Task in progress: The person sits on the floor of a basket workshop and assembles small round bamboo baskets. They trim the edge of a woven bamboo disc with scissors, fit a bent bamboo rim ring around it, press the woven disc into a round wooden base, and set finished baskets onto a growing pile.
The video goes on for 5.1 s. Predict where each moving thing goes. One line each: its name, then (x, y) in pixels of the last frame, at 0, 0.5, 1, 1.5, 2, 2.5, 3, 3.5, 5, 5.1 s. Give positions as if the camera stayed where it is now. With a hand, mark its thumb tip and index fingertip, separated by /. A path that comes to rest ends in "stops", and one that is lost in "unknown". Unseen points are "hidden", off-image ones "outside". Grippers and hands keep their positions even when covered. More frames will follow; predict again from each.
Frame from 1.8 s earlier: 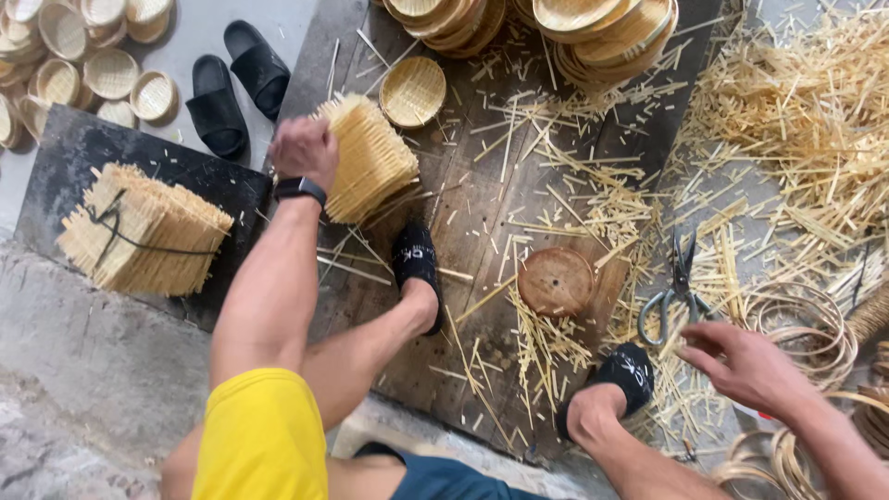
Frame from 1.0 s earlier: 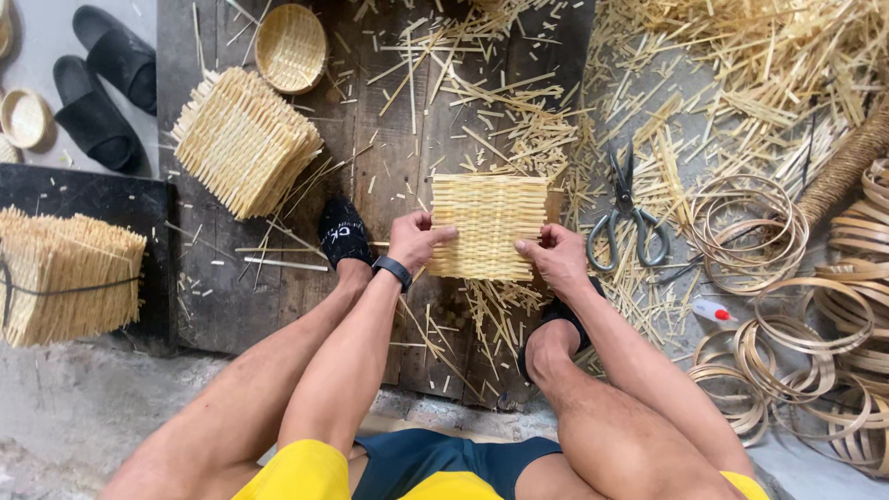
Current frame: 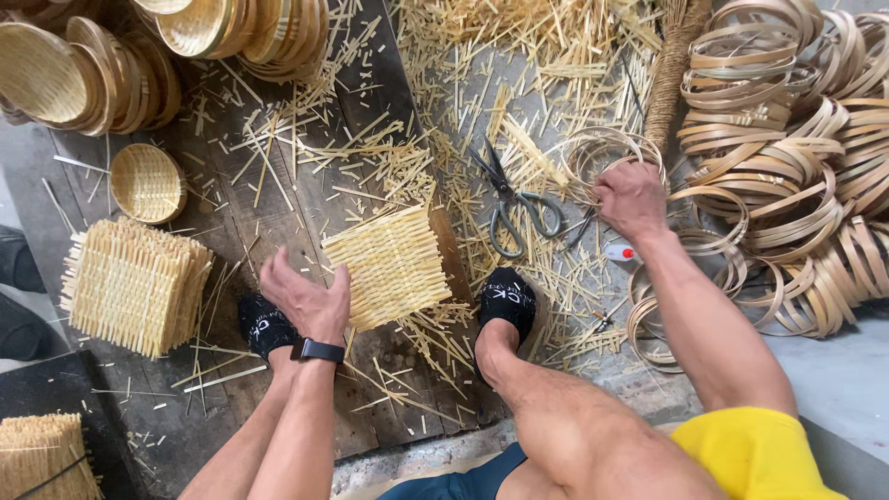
bamboo rim ring: (614, 167) (490, 239) (436, 320) (341, 212) (372, 251) (391, 256) (389, 259) (391, 257) (403, 266) (404, 261)
left hand: (341, 268)/(289, 249) (433, 197)/(450, 212) (349, 192)/(371, 268) (260, 208)/(289, 213) (314, 211)/(314, 236) (353, 262)/(349, 260) (353, 267)/(346, 261) (357, 267)/(347, 262) (389, 225)/(391, 229) (390, 225)/(391, 229)
right hand: (594, 187)/(596, 187) (543, 213)/(531, 190) (389, 274)/(391, 264) (403, 161)/(379, 193) (391, 197)/(403, 223) (419, 235)/(419, 226) (419, 240)/(422, 233) (420, 236)/(420, 228) (403, 293)/(407, 312) (406, 288)/(421, 318)

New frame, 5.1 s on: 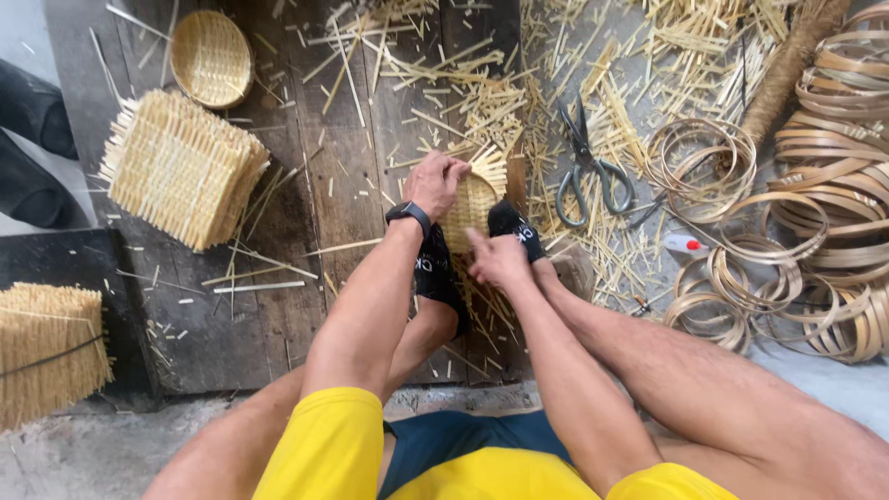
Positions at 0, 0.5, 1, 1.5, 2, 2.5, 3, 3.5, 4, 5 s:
woven bamboo mat: (472, 200) (467, 202) (504, 164) (509, 191) (505, 159) (503, 173) (502, 176) (494, 179) (499, 190) (506, 188)
bamboo rim ring: (468, 206) (468, 216) (474, 204) (480, 192) (478, 170) (486, 183) (486, 186) (477, 188) (484, 199) (489, 198)
large metal scissors: (586, 165) (586, 165) (586, 165) (582, 161) (587, 212) (559, 203) (565, 186) (564, 183) (558, 178) (552, 184)
round wooden mold: hidden hidden (472, 163) (481, 192) (478, 172) (489, 186) (489, 189) (479, 191) (485, 200) (490, 199)
left hand: (464, 164)/(462, 170) (466, 172)/(460, 175) (477, 179)/(474, 168) (485, 231)/(497, 185) (495, 192)/(494, 149) (496, 213)/(494, 168) (481, 215)/(498, 177) (507, 221)/(496, 187) (485, 226)/(503, 207) (476, 216)/(496, 174)
right hand: (464, 234)/(472, 267) (477, 183)/(482, 191) (681, 149)/(694, 126) (565, 206)/(599, 171) (569, 242)/(590, 235) (571, 224)/(590, 222) (577, 186)/(595, 192) (572, 190)/(591, 181) (562, 199)/(591, 179) (565, 195)/(581, 186)

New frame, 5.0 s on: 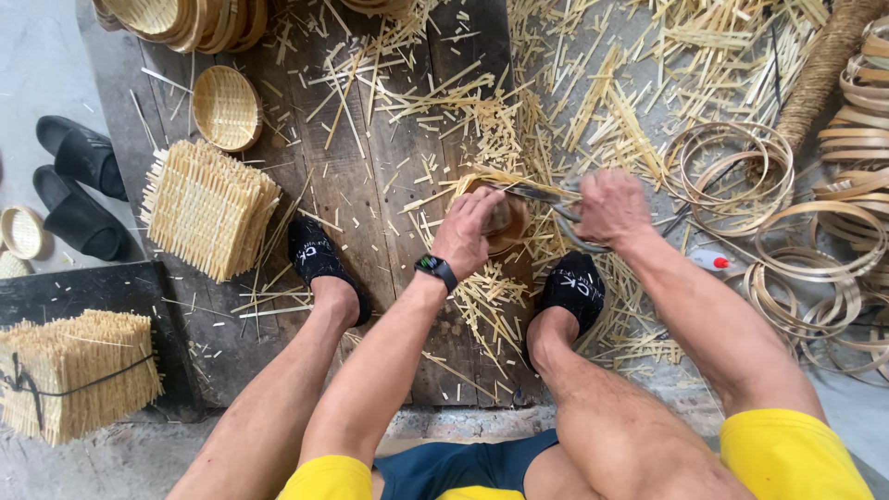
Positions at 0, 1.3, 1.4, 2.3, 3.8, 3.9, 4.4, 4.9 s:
woven bamboo mat: (493, 212) (491, 220) (489, 217) (494, 225) (488, 217) (490, 212) (507, 226) (510, 227)
large metal scissors: (558, 199) (560, 202) (566, 205) (594, 171) stops
round wooden mold: (493, 218) (493, 224) (491, 220) (494, 231) (494, 230) (498, 236) (511, 247) (514, 250)
left hand: (480, 236)/(496, 192) (497, 245)/(501, 198) (491, 248)/(502, 202) (480, 190)/(477, 186) (464, 236)/(467, 224) (465, 238)/(468, 219) (495, 230)/(497, 216) (492, 230)/(493, 213)
right hand: (579, 207)/(596, 197) (576, 215)/(599, 194) (586, 213)/(606, 201) (569, 217)/(598, 180) (534, 229)/(539, 221) (527, 225)/(530, 192) (515, 230)/(512, 207) (501, 248)/(514, 242)

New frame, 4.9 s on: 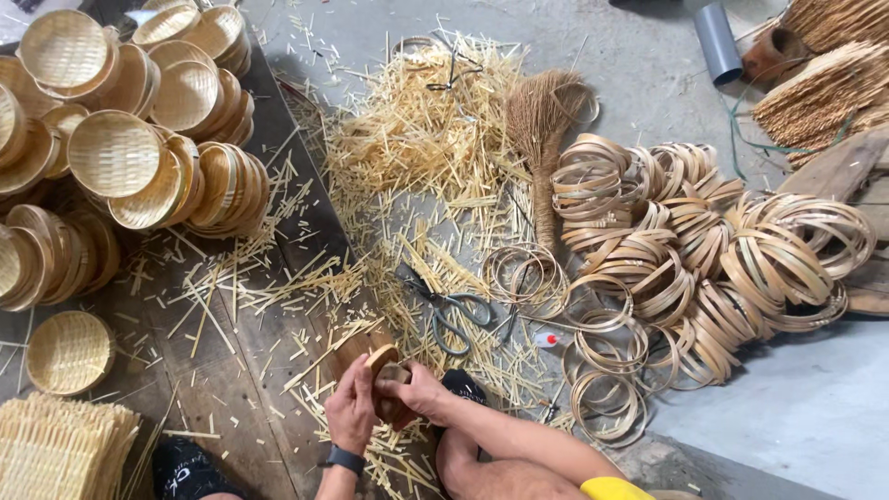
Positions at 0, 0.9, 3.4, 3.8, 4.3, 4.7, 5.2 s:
woven bamboo mat: (378, 361) (181, 227) (71, 89) stops
bamboo rim ring: (378, 361) (182, 226) hidden hidden hidden hidden hidden
round wooden mold: (392, 382) (408, 384) (367, 374) (367, 374) (367, 374) hidden hidden
woven bamboo mat: hidden hidden outside (166, 302) (314, 348) (357, 375) (354, 374)
left hand: (365, 370)/(363, 356) (180, 290)/(198, 284) (25, 372)/outside (124, 339)/(108, 334) (345, 392)/(343, 380) (342, 389)/(305, 378) (325, 378)/(317, 376)
right hand: (378, 383)/(391, 375) (407, 372)/(402, 376) (441, 424)/(465, 424) (441, 420)/(462, 422) (427, 341)/(414, 356) (394, 358)/(398, 352) (387, 355)/(393, 347)

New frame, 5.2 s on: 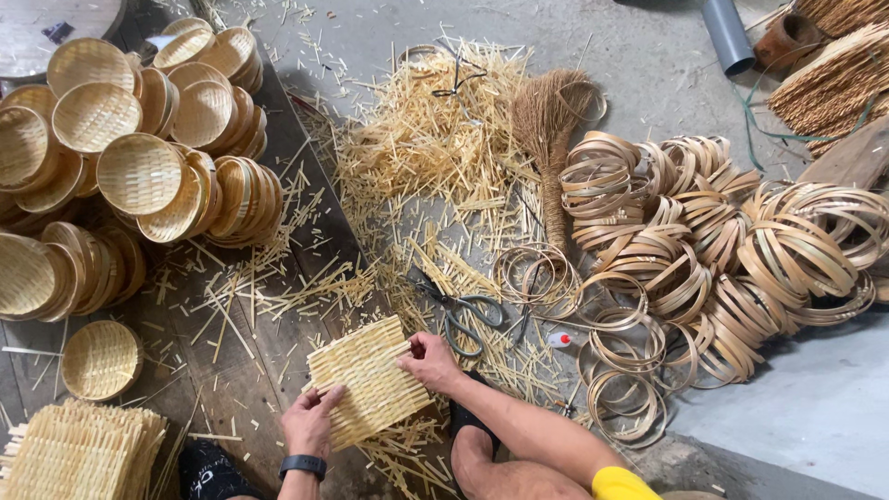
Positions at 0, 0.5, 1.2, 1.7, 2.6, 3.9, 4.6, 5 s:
left hand: (340, 386)/(332, 384) (340, 390)/(327, 389) (382, 415)/(384, 412) (382, 416)/(385, 413) (384, 406)/(386, 406) (410, 447)/(412, 449) (401, 452)/(402, 452) (403, 451)/(405, 453)
right hand: (400, 361)/(406, 353) (399, 361)/(405, 354) (396, 362)/(403, 350) (396, 364)/(405, 353) (540, 351)/(546, 321) (574, 450)/(570, 443) (595, 433)/(597, 429) (634, 402)/(636, 396)

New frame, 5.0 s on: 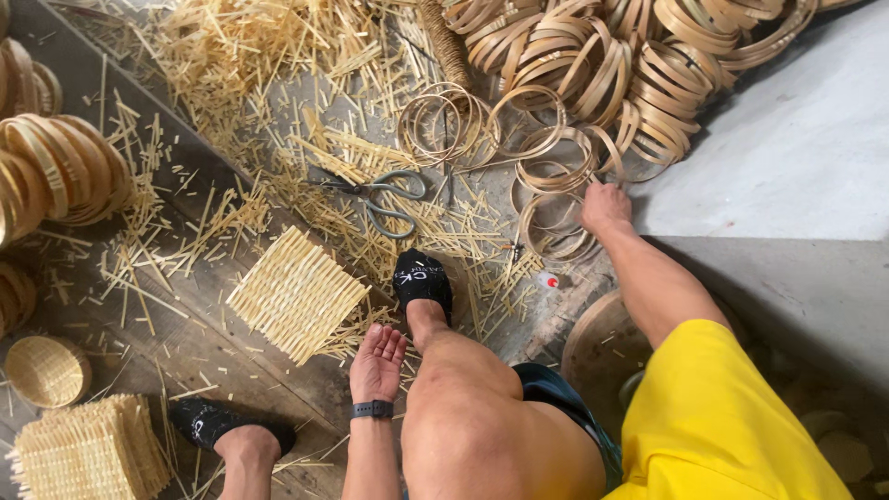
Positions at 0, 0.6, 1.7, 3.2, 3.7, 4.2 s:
bamboo rim ring: (590, 160) (367, 206) (238, 294) (251, 276) (299, 273) (301, 274)
left hand: (375, 329)/(379, 329) (307, 230)/(313, 221) (122, 268)/(180, 283) (162, 282)/(184, 303) (265, 289)/(250, 278) (263, 295)/(258, 289)
right hand: (582, 206)/(584, 200) (404, 173)/(410, 174) (184, 248)/(192, 241) (242, 225)/(253, 236) (312, 239)/(317, 232) (321, 235)/(318, 232)

